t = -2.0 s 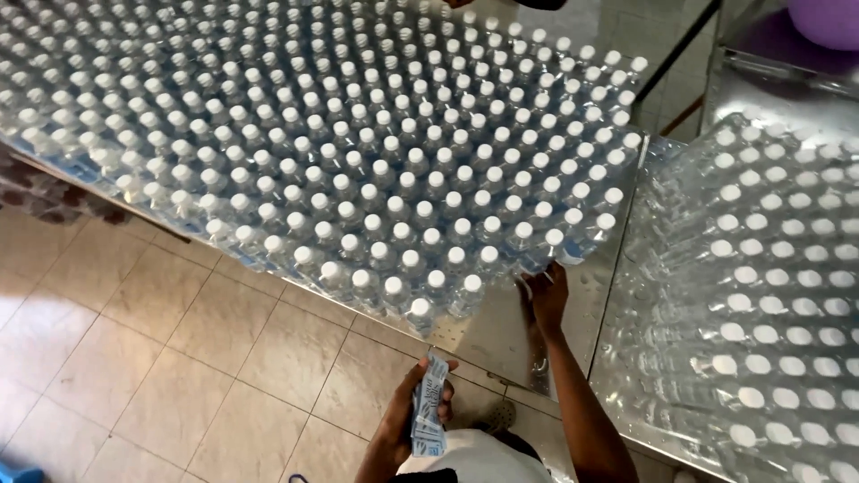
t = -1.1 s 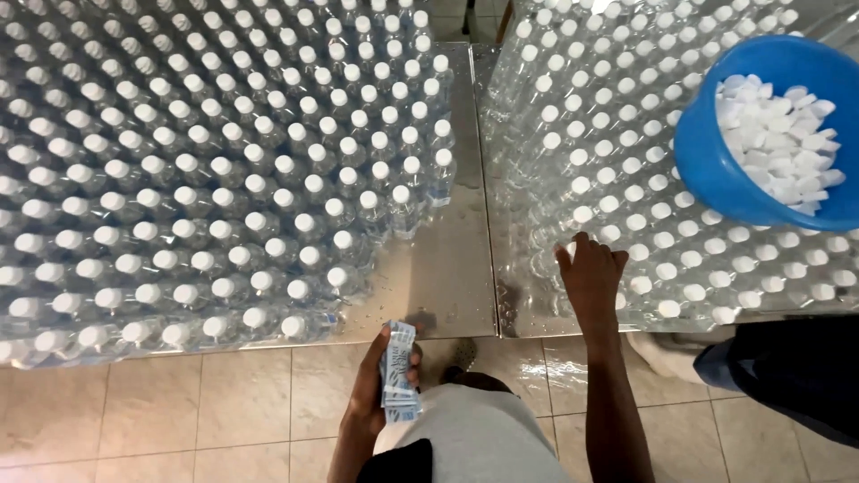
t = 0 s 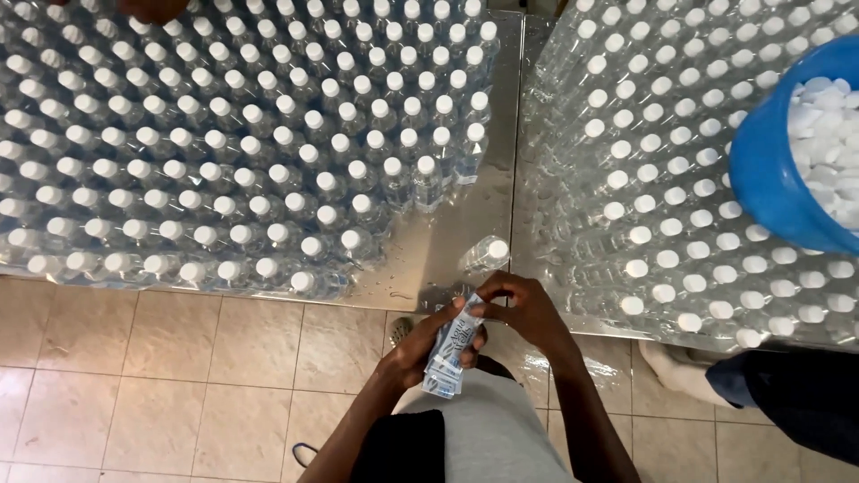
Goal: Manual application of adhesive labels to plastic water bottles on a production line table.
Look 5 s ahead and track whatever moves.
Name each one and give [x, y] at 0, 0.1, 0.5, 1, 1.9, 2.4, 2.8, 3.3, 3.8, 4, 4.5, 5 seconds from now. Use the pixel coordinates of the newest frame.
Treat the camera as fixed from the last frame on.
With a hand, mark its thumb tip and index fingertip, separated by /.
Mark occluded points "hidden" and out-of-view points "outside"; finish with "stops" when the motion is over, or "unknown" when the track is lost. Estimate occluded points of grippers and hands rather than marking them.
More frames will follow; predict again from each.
stack of blue and white labels: [452, 349] [454, 348] [452, 349] [437, 338] [420, 344] [409, 346] [399, 342] [388, 338] [416, 330] [410, 332] [423, 335] [445, 340]
clear white-capped water bottle: [483, 256] [483, 256] [483, 256] [483, 256] [482, 256] [489, 255] [475, 220] [452, 181] stops
clear white-capped water bottle: hidden hidden hidden hidden hidden hidden hidden hidden [575, 214] [542, 232] [470, 256] [468, 264]
blue and white plastic label: hidden hidden [464, 327] [505, 260] [472, 260] [472, 260] [463, 231] [449, 193] stops
left hand: [463, 296]/[485, 323] [466, 297]/[487, 326] [466, 297]/[487, 326] [442, 289]/[473, 313] [419, 299]/[453, 309] [403, 300]/[440, 306] [392, 299]/[429, 303] [381, 294]/[419, 295] [417, 285]/[454, 293] [407, 287]/[446, 294] [423, 289]/[462, 298] [455, 290]/[471, 309]
right hand: [470, 312]/[474, 297] [480, 305]/[482, 291] [473, 313]/[478, 294] [515, 247]/[518, 236] [478, 271]/[503, 239] [473, 275]/[494, 256] [462, 241]/[482, 216] [484, 215]/[495, 187] [584, 203]/[605, 202] [548, 217]/[566, 213] [480, 255]/[482, 234] [460, 300]/[469, 293]

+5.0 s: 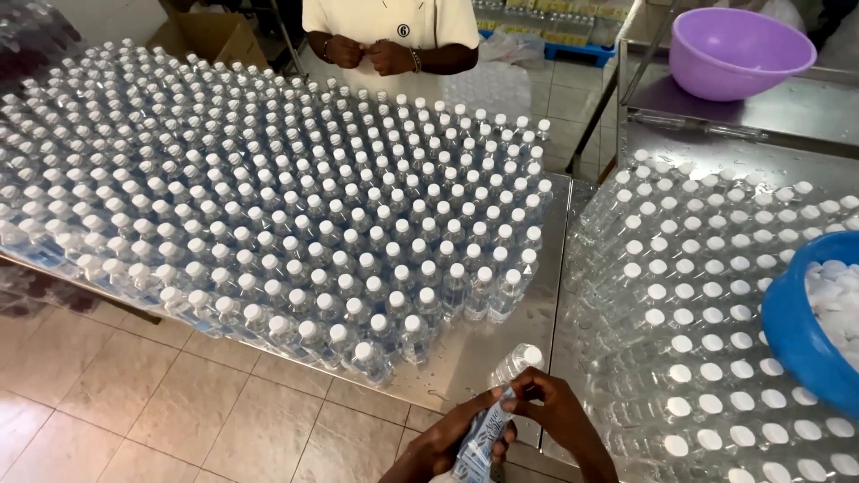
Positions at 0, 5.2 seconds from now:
stack of blue and white labels: [483, 440] [348, 433]
left hand: [501, 388]/[514, 412] [362, 434]/[375, 425]
right hand: [502, 403]/[511, 398] [619, 323]/[641, 322]

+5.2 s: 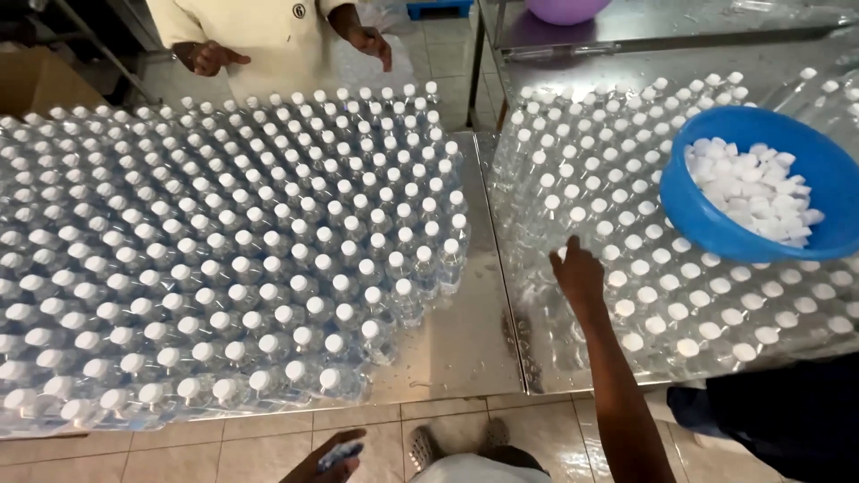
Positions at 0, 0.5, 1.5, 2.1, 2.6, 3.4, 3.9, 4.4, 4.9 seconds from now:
stack of blue and white labels: [340, 455] [451, 397] [493, 412] [488, 411] [466, 400] [481, 393] [481, 403] [464, 392] [460, 360]
clear white-capped water bottle: [550, 270] [481, 334] stops
blue and white plastic label: hidden hidden [501, 398] [512, 373] [501, 316] [557, 383] [543, 397] [511, 361] [501, 324]
left hand: [353, 450]/[364, 434] [422, 359]/[459, 350] [493, 371]/[511, 381] [486, 369]/[513, 374] [456, 367]/[480, 358] [488, 362]/[503, 381] [492, 371]/[506, 388] [460, 357]/[492, 354] [446, 325]/[478, 316]
right hand: [553, 252]/[571, 244] [483, 328]/[489, 317] [496, 372]/[491, 361] [521, 354]/[513, 343] [511, 314]/[505, 304] [554, 366]/[556, 359] [533, 370]/[530, 358] [515, 350]/[507, 337] [526, 322]/[521, 313]

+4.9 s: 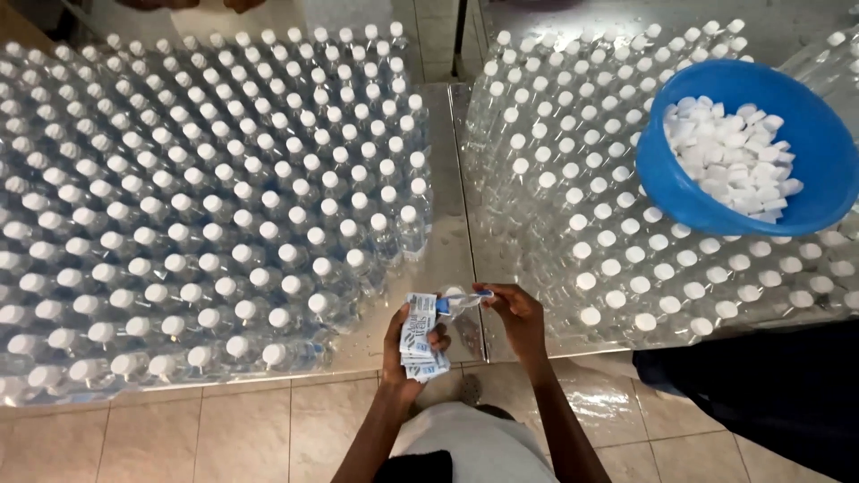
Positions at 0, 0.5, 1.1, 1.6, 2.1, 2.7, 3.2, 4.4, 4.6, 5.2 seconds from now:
stack of blue and white labels: [420, 337] [411, 350] [390, 362] [383, 399] [363, 429] [333, 427] [346, 415] [439, 392] [438, 396] [410, 388]
clear white-capped water bottle: [454, 302] [454, 302] [455, 302] [450, 305] [466, 308] [394, 267] [387, 269] stops
blue and white plastic label: [460, 302] [454, 303] [456, 300] [439, 303] [438, 306] [387, 275] [389, 276] [389, 276] [389, 276] hidden
blue and white plastic label: hidden hidden hidden hidden hidden hidden hidden [447, 376] [454, 367] [450, 311]
left hand: [405, 302]/[440, 290] [396, 322]/[416, 315] [377, 343]/[403, 335] [369, 372]/[389, 367] [348, 404]/[368, 391] [316, 401]/[334, 396] [333, 384]/[357, 377] [438, 356]/[467, 356] [439, 356]/[470, 360] [403, 354]/[431, 352]
right hand: [490, 297]/[486, 287] [476, 309]/[471, 293] [448, 317]/[462, 281] [442, 325]/[461, 285] [453, 328]/[467, 308] [392, 287]/[406, 275] [507, 178]/[539, 159] [454, 354]/[462, 344] [462, 345]/[466, 337] [460, 297]/[459, 292]

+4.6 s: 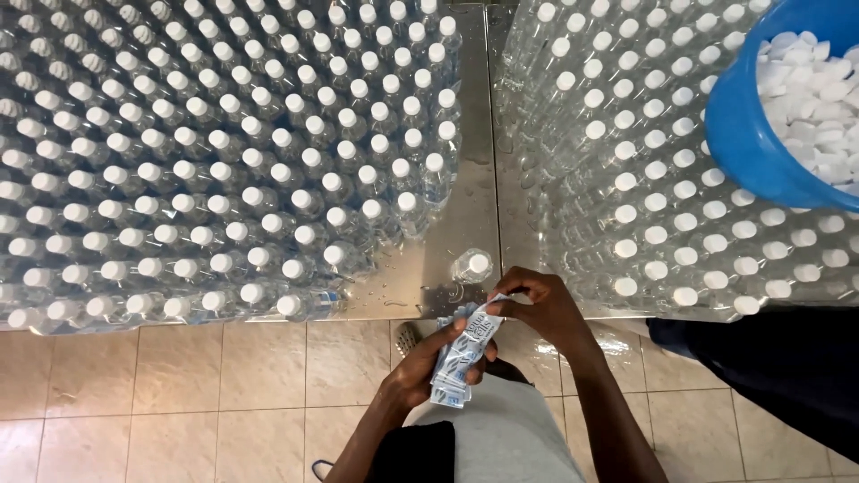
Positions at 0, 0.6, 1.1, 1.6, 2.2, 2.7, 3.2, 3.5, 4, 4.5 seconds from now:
stack of blue and white labels: [458, 360] [428, 347] [423, 340] [418, 347] [412, 350] [413, 348] [412, 346] [412, 347] [406, 351] [389, 358]
clear white-capped water bottle: [471, 267] [471, 267] [468, 268] [466, 268] [466, 265] [466, 266] [465, 267] [465, 267] [465, 266] [436, 213]
blue and white plastic label: [476, 331] [471, 277] [467, 274] [455, 284] [452, 281] [453, 281] [451, 282] [451, 281] [450, 281] [431, 229]
left hand: [461, 320]/[493, 324] [423, 313]/[452, 312] [416, 305]/[446, 305] [410, 313]/[439, 313] [405, 316]/[431, 314] [407, 316]/[434, 314] [406, 313]/[432, 313] [404, 315]/[431, 313] [399, 318]/[424, 315] [380, 325]/[400, 326]
right hand: [487, 309]/[491, 301] [486, 256]/[486, 252] [475, 281]/[483, 246] [463, 281]/[480, 238] [459, 282]/[476, 251] [460, 282]/[477, 250] [460, 283]/[474, 257] [459, 283]/[476, 258] [460, 282]/[475, 258] [432, 232]/[447, 211]

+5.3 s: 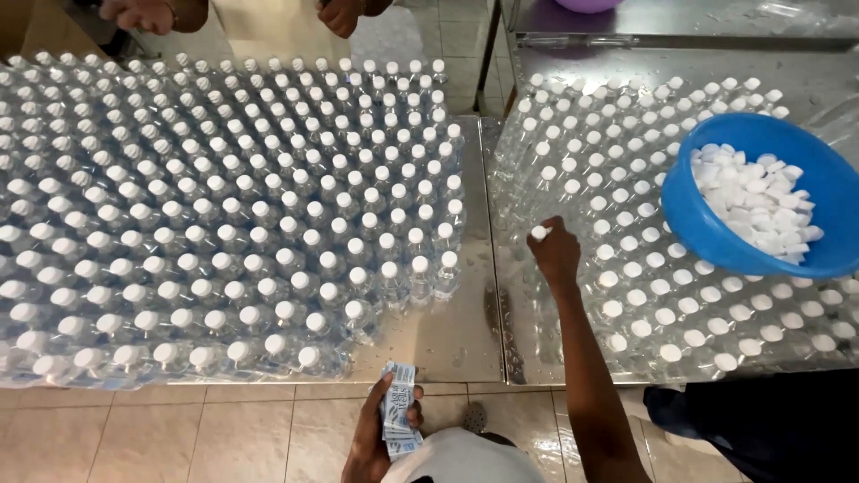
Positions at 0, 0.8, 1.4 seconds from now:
stack of blue and white labels: [399, 411] [435, 397] [462, 405]
clear white-capped water bottle: [529, 251] [484, 312] [485, 313]
left hand: [390, 375]/[417, 374] [429, 363]/[461, 362] [466, 368]/[486, 374]
right hand: [529, 235]/[543, 226] [487, 309]/[497, 296] [468, 372]/[473, 359]

